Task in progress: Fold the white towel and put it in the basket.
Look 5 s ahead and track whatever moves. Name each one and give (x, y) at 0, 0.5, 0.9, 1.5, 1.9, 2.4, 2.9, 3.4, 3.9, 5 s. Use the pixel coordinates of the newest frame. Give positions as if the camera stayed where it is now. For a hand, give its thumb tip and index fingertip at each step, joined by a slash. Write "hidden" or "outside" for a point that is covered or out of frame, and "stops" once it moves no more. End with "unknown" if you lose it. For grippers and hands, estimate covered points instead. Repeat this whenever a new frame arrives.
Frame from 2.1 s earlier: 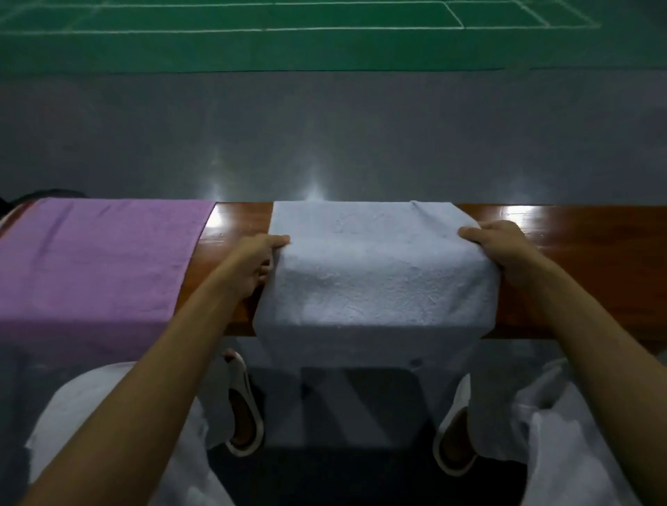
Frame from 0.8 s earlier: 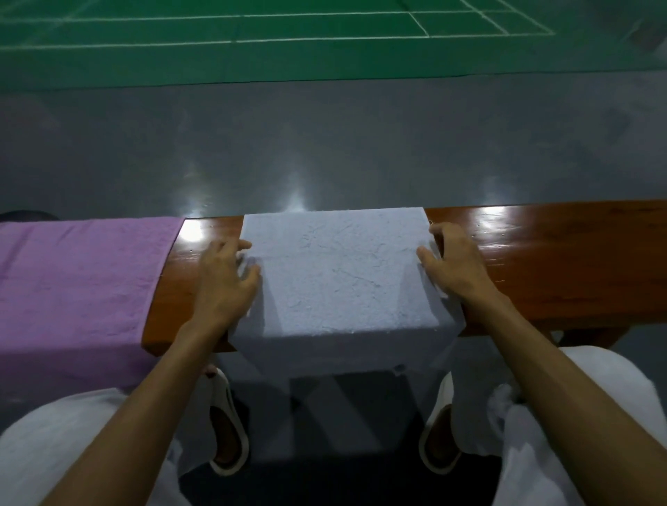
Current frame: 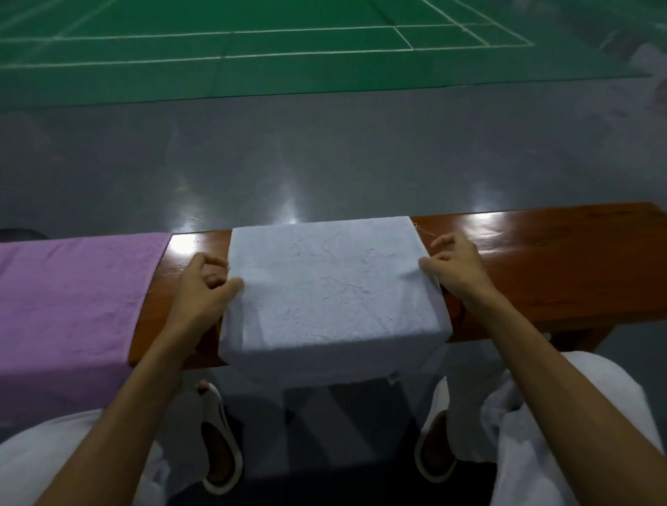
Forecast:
white towel: (331, 295) (331, 295) (331, 294) (330, 292) (335, 286) (325, 162) (327, 268) (332, 287) stops
left hand: (242, 272)/(228, 262) (245, 291)/(246, 268) (240, 285)/(235, 265) (229, 269)/(229, 273) (231, 253)/(234, 252) (195, 176)/(192, 170) (222, 322)/(229, 319) (247, 354)/(244, 359) (320, 284)/(319, 251) (248, 278)/(239, 266)
right hand: (420, 259)/(432, 247) (407, 275)/(405, 252) (422, 262)/(422, 245) (434, 248)/(434, 239) (433, 231)/(421, 232) (463, 145)/(461, 141) (436, 286)/(431, 289) (437, 325)/(440, 331) (321, 288)/(318, 251) (404, 256)/(417, 244)

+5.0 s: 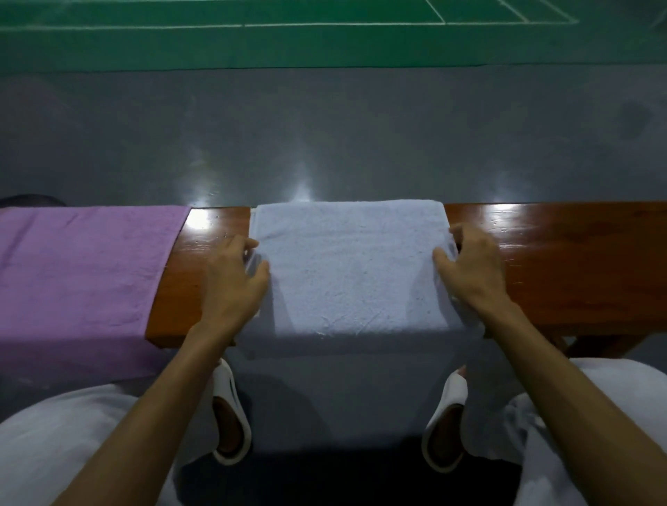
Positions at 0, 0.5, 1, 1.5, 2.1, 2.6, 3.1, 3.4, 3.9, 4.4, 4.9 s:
white towel: (354, 273) (355, 272) (357, 274) (357, 273) (363, 273) (356, 196) (351, 264) stops
left hand: (268, 258)/(259, 246) (265, 252)/(259, 258) (263, 249)/(249, 226) (254, 247)/(252, 228) (236, 211)/(228, 209) (222, 174)/(213, 166) (247, 308)/(246, 310) (267, 239)/(264, 242) (341, 252)/(325, 219) (312, 256)/(283, 220) (318, 258)/(300, 224)
right hand: (433, 245)/(447, 233) (439, 243)/(446, 251) (439, 246)/(452, 221) (449, 242)/(453, 224) (486, 211)/(497, 197) (500, 155)/(508, 145) (457, 295)/(472, 299) (460, 253)/(477, 267) (355, 254)/(360, 222) (402, 247)/(419, 216) (413, 251)/(439, 211)

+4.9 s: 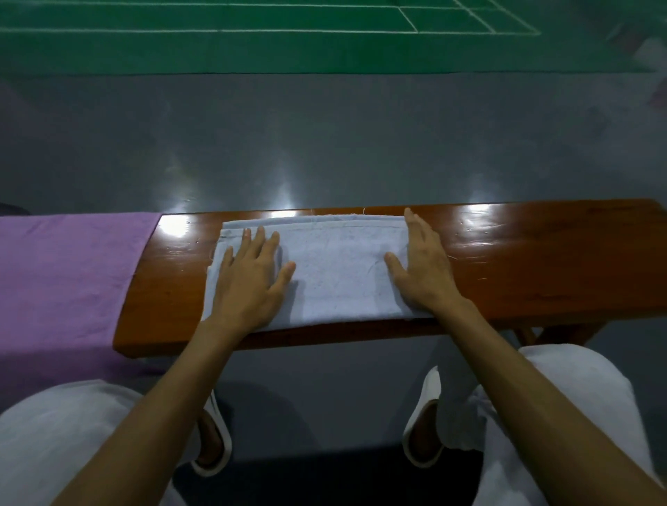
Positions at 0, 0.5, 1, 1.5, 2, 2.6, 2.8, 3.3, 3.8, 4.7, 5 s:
white towel: (321, 270) (337, 272) (373, 273) (331, 276) (330, 276) (324, 277) (324, 277) (324, 277) (326, 278) (326, 282) (325, 285)
left hand: (292, 261)/(274, 229) (339, 277)/(315, 238) (285, 252)/(293, 259) (293, 258)/(295, 266) (287, 255)/(266, 255) (325, 262)/(300, 231) (316, 263)/(290, 230) (297, 264)/(281, 231) (277, 293)/(286, 276) (272, 292)/(274, 298) (291, 335)/(299, 296)
right hand: (386, 252)/(409, 213) (420, 244)/(427, 254) (438, 213)/(424, 221) (339, 232)/(337, 226) (365, 238)/(373, 228) (322, 269)/(340, 228) (340, 255)/(355, 223) (356, 249)/(369, 221) (368, 293)/(365, 263) (376, 287)/(373, 283) (375, 277)/(374, 281)

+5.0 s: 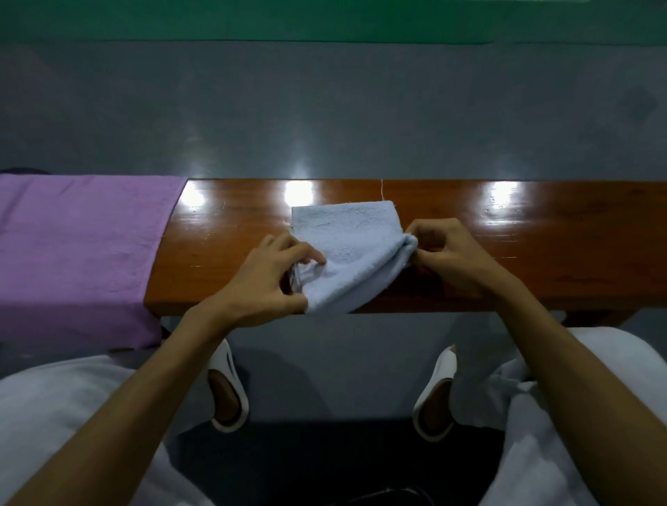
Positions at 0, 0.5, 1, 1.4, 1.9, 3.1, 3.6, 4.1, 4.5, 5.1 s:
white towel: (349, 254) (357, 237) (352, 234) (353, 236) (353, 234) (359, 227) (366, 225) (391, 221) (446, 217) (593, 248)
left hand: (315, 300)/(323, 263) (321, 263)/(317, 255) (305, 208)/(298, 246) (302, 208)/(292, 232) (347, 235)/(342, 206) (327, 230)/(324, 215) (339, 225)/(340, 207) (351, 216)/(364, 202) (403, 217)/(414, 194) (540, 242)/(561, 215)
right hand: (401, 247)/(400, 251) (408, 221)/(400, 224) (398, 207)/(401, 229) (410, 209)/(415, 223) (363, 239)/(364, 206) (402, 226)/(401, 216) (395, 225)/(399, 209) (428, 222)/(429, 201) (490, 220)/(488, 197) (647, 257)/(652, 232)

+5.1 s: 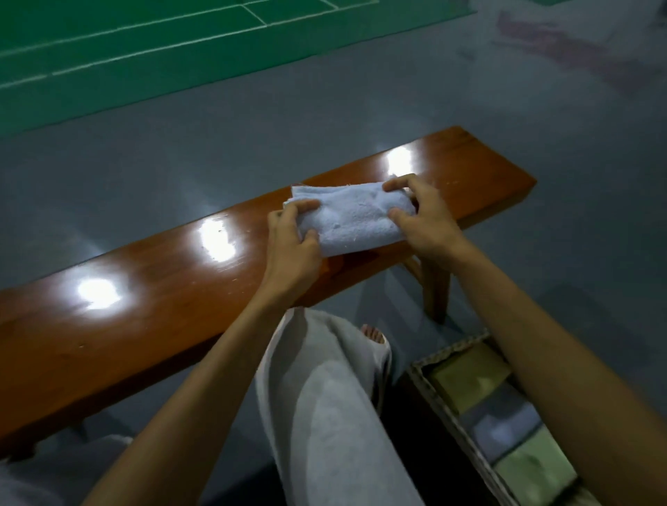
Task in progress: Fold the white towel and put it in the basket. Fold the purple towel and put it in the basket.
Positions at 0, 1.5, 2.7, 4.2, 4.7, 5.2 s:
white towel: (352, 218) (521, 419) (493, 422) (471, 447) hidden hidden
left hand: (311, 230)/(316, 201) (518, 450)/(504, 427) (498, 475)/(490, 414) (213, 249)/(200, 223) outside outside
right hand: (391, 209)/(385, 188) (547, 431)/(542, 403) (514, 413)/(517, 402) (248, 237)/(250, 215) outside outside

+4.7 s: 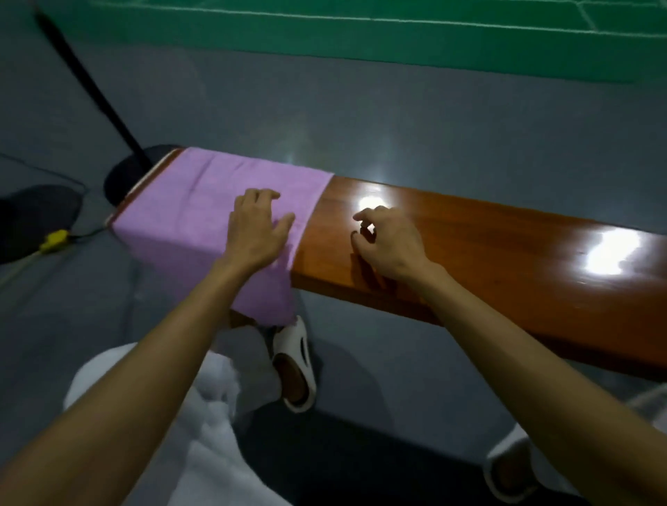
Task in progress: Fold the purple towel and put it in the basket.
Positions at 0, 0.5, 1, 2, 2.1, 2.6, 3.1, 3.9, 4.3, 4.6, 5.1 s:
purple towel: (221, 224) (247, 229) (247, 231) (248, 235) (247, 237) (345, 231) (454, 283) (446, 284) (437, 282) stops
left hand: (289, 215)/(274, 200) (177, 198)/(154, 193) (164, 194)/(160, 195) (160, 166)/(170, 169) (177, 174)/(181, 183) (297, 151)/(308, 131) (413, 223)/(420, 216) (453, 247)/(440, 205) (437, 238)/(395, 197) (430, 241)/(397, 200) (409, 228)/(403, 234)
right hand: (355, 231)/(356, 217) (301, 201)/(313, 211) (306, 204)/(309, 207) (298, 193)/(294, 176) (285, 199)/(286, 185) (439, 160)/(414, 161) (580, 246)/(585, 243) (536, 262)/(560, 231) (550, 255)/(582, 233) (562, 254)/(599, 242) (596, 263)/(602, 273)

